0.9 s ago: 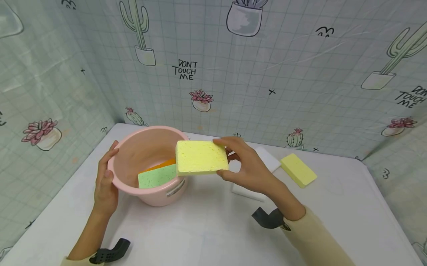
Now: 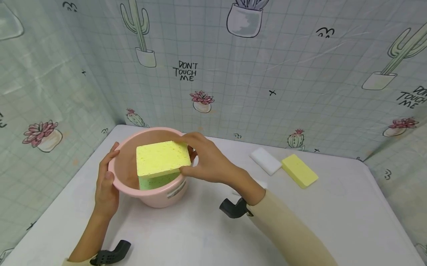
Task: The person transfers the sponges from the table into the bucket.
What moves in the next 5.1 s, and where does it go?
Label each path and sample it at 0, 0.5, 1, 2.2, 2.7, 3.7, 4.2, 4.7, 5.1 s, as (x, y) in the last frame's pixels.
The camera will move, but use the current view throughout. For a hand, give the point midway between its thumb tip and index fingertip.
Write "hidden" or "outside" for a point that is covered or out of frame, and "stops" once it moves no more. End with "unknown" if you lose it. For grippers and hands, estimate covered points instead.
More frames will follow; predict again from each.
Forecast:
large yellow porous sponge: (163, 159) (152, 165) (149, 169) (150, 169) (156, 176) stops
right hand: (177, 155) (164, 158) (158, 162) (161, 160) (164, 157) (223, 161) (242, 177) (253, 191) (255, 194)

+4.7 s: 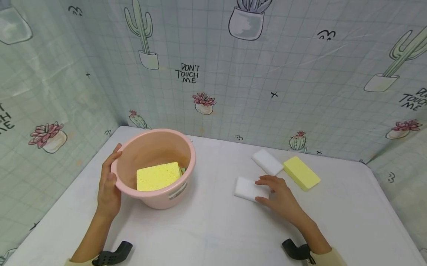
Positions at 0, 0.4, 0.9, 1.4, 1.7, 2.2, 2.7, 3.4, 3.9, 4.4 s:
white foam sponge: (252, 190) (252, 190) (252, 190) (252, 190) (250, 190) (246, 180) (241, 174) (231, 163) (215, 155) (197, 151)
right hand: (255, 192) (257, 196) (262, 196) (263, 196) (263, 196) (259, 186) (255, 180) (245, 169) (230, 162) (213, 156)

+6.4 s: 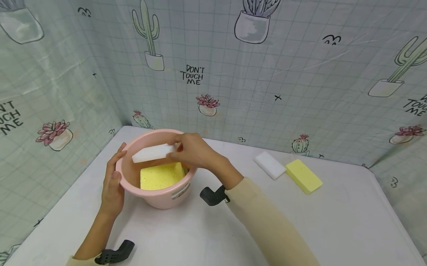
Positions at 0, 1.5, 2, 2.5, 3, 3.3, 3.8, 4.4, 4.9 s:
right hand: (166, 152) (178, 147) (203, 148) (229, 154) (255, 163) (267, 167) (275, 169) (277, 172) (290, 172)

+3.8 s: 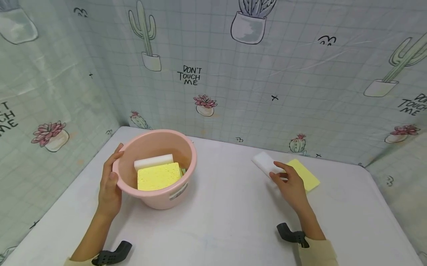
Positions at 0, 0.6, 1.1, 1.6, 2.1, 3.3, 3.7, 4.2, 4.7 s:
pale yellow sponge: (304, 175) (304, 175) (304, 175) (304, 175) (300, 176) (294, 166) (284, 161) (274, 157) (263, 152)
right hand: (272, 169) (274, 171) (287, 172) (307, 177) (312, 183) (306, 171) (296, 167) (286, 162) (275, 157)

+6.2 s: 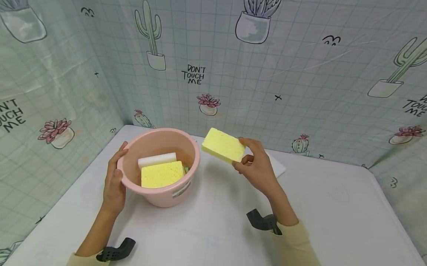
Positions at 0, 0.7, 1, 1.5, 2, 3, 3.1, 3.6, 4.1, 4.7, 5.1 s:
pale yellow sponge: (223, 146) (211, 144) (195, 147) (174, 154) (164, 163) (155, 168) (156, 170) (161, 172) stops
right hand: (235, 151) (224, 150) (209, 151) (188, 154) (175, 157) (165, 163) (165, 164) (171, 151) (203, 149) (241, 156) (257, 159)

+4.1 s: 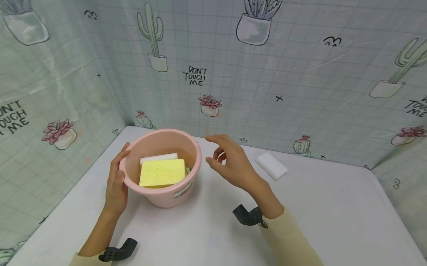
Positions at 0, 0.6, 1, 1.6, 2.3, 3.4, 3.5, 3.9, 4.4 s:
white foam sponge: (272, 166) (272, 166) (272, 166) (272, 166) (272, 166) (273, 167) (273, 166) (271, 163) (267, 154)
right hand: (205, 150) (242, 157) (258, 160) (278, 163) (281, 169) (280, 173) (280, 173) (279, 172) (271, 162)

